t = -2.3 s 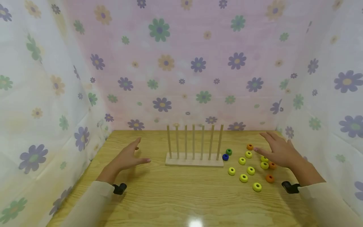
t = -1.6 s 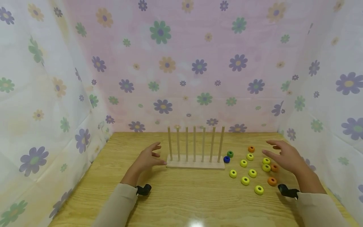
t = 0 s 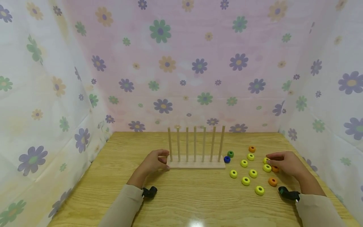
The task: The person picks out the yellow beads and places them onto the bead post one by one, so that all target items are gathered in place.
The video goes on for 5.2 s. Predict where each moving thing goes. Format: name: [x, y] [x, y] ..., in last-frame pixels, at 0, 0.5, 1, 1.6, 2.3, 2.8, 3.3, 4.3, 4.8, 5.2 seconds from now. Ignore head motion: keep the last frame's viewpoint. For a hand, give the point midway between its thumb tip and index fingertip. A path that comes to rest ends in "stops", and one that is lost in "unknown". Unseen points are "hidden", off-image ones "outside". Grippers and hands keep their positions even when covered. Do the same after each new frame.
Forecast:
yellow bead: [266, 161] [266, 161] [265, 155] [255, 147] [244, 137] [235, 129] [232, 126] [221, 121] [214, 119] [206, 119]
right hand: [270, 160] [270, 160] [268, 155] [259, 148] [248, 138] [239, 131] [236, 128] [225, 122] [218, 120] [209, 120]

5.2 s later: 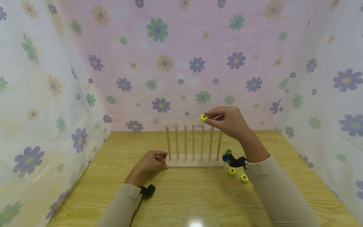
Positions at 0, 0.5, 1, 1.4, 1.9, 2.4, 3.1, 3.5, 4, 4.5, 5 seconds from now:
yellow bead: [204, 118] [194, 120] [188, 121] [182, 121] [175, 124] [171, 125] [168, 125] stops
right hand: [208, 119] [197, 122] [191, 122] [186, 123] [179, 125] [175, 126] [171, 127] stops

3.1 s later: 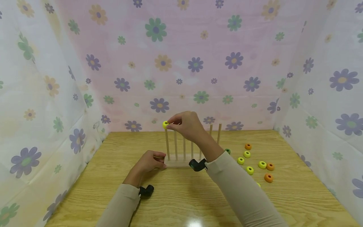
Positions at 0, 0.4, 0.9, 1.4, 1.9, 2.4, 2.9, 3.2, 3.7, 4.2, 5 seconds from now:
yellow bead: [166, 125] [165, 125] [165, 125] [165, 126] [165, 126] [165, 126] [169, 159] stops
right hand: [170, 127] [169, 127] [169, 127] [169, 128] [169, 129] [169, 129] [170, 129] [169, 128] [170, 127] [173, 128] [188, 129]

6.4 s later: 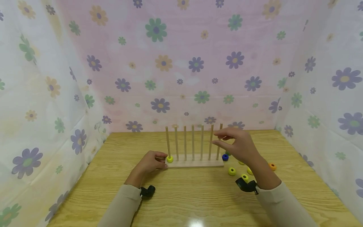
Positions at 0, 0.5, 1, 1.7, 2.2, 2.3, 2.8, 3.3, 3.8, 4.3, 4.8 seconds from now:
right hand: [217, 140] [226, 143] [237, 144] [245, 145] [248, 148] [248, 148] [249, 152] [251, 154] stops

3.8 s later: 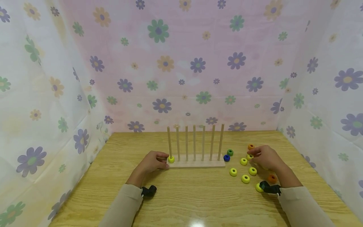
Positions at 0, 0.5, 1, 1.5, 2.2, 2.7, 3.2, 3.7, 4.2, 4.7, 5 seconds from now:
yellow bead: [250, 156] [250, 157] [250, 155] [250, 153] [246, 147] [239, 141] [237, 137] [235, 133] [232, 129] [227, 126] [224, 124]
right hand: [253, 158] [253, 158] [252, 157] [252, 154] [248, 146] [241, 141] [239, 137] [238, 134] [234, 130] [230, 128] [226, 126]

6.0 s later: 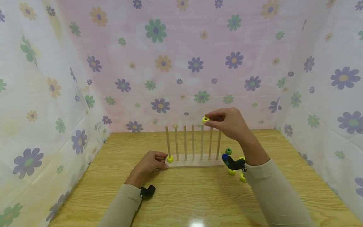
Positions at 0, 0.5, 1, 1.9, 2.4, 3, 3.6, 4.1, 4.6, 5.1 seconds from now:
yellow bead: [205, 120] [198, 120] [192, 122] [181, 124] [176, 125] [172, 126] [169, 126] [168, 126] stops
right hand: [208, 120] [200, 122] [194, 124] [183, 126] [179, 126] [175, 126] [172, 127] [171, 127] stops

